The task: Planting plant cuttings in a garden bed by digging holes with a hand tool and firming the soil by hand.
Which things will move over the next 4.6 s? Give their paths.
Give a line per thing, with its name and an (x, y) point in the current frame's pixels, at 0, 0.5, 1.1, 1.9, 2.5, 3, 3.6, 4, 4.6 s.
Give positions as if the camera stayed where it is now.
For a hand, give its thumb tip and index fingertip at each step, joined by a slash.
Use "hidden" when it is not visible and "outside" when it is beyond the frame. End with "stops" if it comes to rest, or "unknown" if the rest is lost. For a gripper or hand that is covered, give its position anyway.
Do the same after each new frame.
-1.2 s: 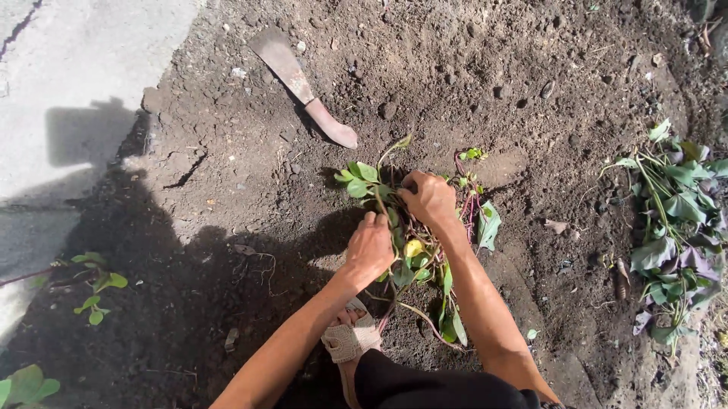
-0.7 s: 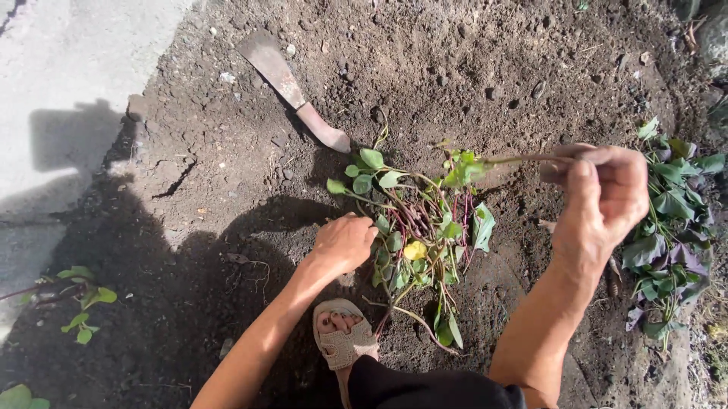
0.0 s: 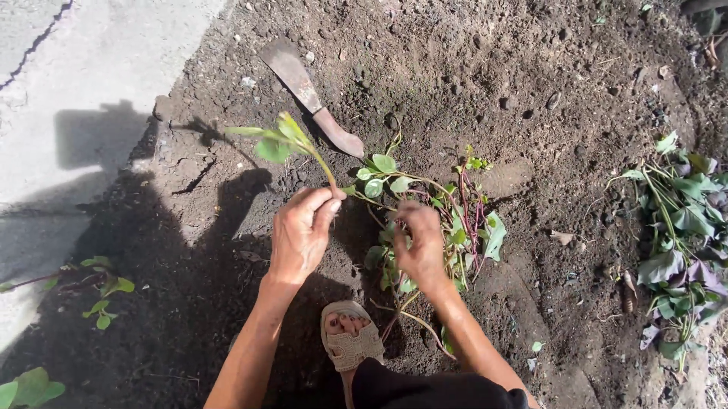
thick-stemmed cutting with broad green leaves: (298, 145) (331, 160) (362, 160) (391, 139) (299, 103) (359, 133) (316, 135) (321, 136) (263, 131)
bare reddish-purple stem cutting: hidden hidden hidden hidden (409, 161) (384, 172) (342, 160) (351, 160) (316, 154)
thin greenish-brown stem cutting: hidden hidden hidden hidden hidden hidden hidden (541, 161) (380, 117)
curved vine cutting with leafy tip: (404, 177) (399, 134) (408, 129) stops
left hand: (334, 200)/(344, 193) (339, 205)/(343, 200) (368, 211)/(373, 208) (404, 208)/(407, 207) (352, 177)/(356, 169) (368, 189)/(372, 185) (343, 185)/(342, 179) (355, 190)/(345, 174) (332, 185)/(332, 176)
right hand: (399, 225)/(392, 218) (474, 161)/(476, 152) (434, 204)/(432, 198) (474, 160)/(475, 164) (455, 187)/(446, 183) (404, 156)/(404, 157) (396, 198)/(409, 194) (579, 166)/(583, 163) (411, 185)/(409, 173)

